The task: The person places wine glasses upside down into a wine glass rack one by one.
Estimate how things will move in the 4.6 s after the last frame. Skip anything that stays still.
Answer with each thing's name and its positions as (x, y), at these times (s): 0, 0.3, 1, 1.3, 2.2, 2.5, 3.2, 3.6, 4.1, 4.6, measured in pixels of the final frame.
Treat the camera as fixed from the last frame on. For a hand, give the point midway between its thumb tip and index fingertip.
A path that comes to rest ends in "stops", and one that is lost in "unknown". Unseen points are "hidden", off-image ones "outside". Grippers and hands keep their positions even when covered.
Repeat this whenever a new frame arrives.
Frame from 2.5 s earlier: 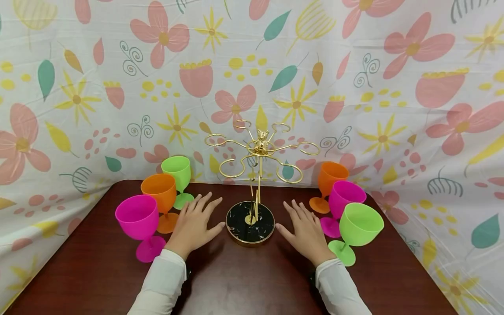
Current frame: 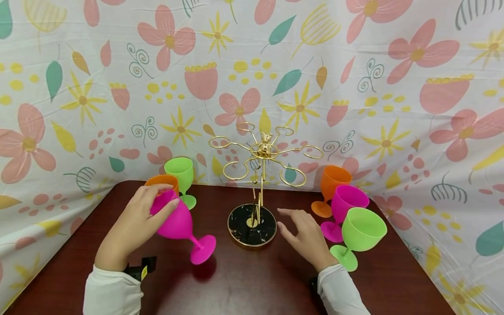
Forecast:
pink plastic wine glass: (180, 225) (192, 223) (214, 223) (223, 224) (250, 236) (252, 238) (254, 244) (249, 249) (251, 254) (242, 244)
right hand: (285, 218) (285, 222) (275, 227) (270, 230) (266, 232) (269, 233) (270, 231) (268, 232) (269, 234) (271, 231)

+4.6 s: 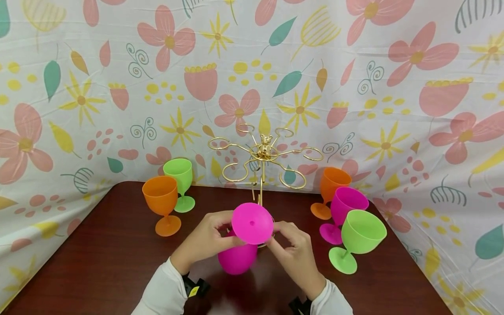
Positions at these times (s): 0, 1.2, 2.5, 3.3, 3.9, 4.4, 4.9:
pink plastic wine glass: (242, 247) (219, 230) (211, 211) (226, 196) (235, 200) (237, 202) (231, 206)
left hand: (258, 231) (229, 214) (216, 194) (238, 175) (246, 180) (246, 187) (240, 192)
right hand: (271, 233) (310, 197) (298, 187) stops

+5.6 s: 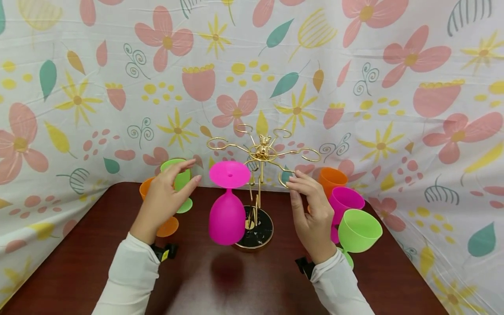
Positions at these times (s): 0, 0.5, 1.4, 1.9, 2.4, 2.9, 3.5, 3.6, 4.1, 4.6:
orange plastic wine glass: (160, 208) (164, 206) (168, 209) (171, 214) (173, 229) (181, 247) (197, 257) (202, 259) (224, 267) (233, 273)
left hand: (205, 171) (181, 177) (180, 184) (181, 188) (172, 199) (175, 218) (190, 229) (195, 232) (216, 245) (230, 254)
right hand: (297, 188) (296, 188) (296, 188) (297, 188) (297, 190) (302, 217) (270, 240) (268, 242) (257, 257) (257, 274)

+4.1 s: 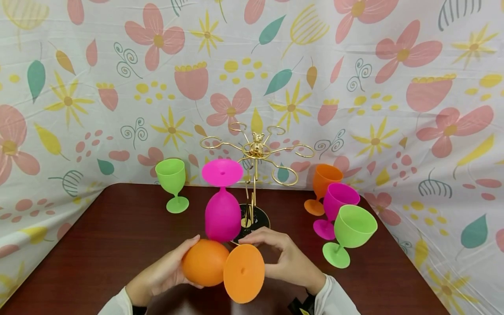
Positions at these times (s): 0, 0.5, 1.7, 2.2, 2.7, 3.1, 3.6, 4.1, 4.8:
orange plastic wine glass: (219, 266) (228, 271) (247, 278) (248, 276) (248, 270) (245, 265) (247, 251) (254, 231) (261, 212)
left hand: (213, 244) (227, 253) (253, 261) (260, 253) (260, 246) (257, 240) (259, 226) (263, 207) (272, 188)
right hand: (253, 255) (253, 272) (255, 252) (256, 250) (263, 242) (293, 211) (324, 162) (314, 153) (311, 151)

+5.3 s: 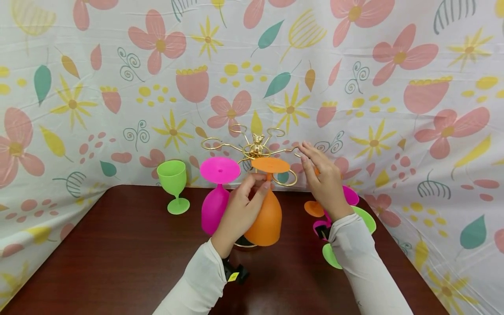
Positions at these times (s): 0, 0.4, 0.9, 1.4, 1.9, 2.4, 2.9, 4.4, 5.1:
orange plastic wine glass: (267, 208) (273, 207) (276, 207) stops
left hand: (278, 182) (285, 184) (290, 188) (293, 193) (284, 198) (261, 164) (254, 121) (263, 139) (262, 140)
right hand: (308, 152) (309, 153) (309, 153) (308, 153) (309, 153) (308, 153) (308, 154) (308, 153) (309, 139)

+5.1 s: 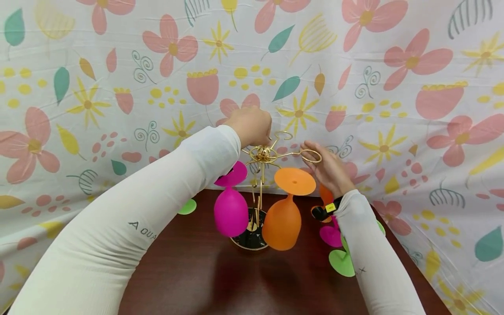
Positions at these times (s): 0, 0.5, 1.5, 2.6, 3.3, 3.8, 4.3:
pink plastic wine glass: (231, 202) (231, 202) (222, 203) (213, 194) (214, 194) (212, 192) (209, 194)
orange plastic wine glass: (285, 214) (285, 214) (277, 218) (249, 218) (248, 218) (240, 217) (229, 212)
gold wire wine glass rack: (261, 185) (261, 185) (259, 185) (263, 167) (264, 168) (264, 180) (263, 184)
right hand: (317, 142) (298, 129) (296, 132) (307, 141) (307, 141) (311, 145) (314, 153)

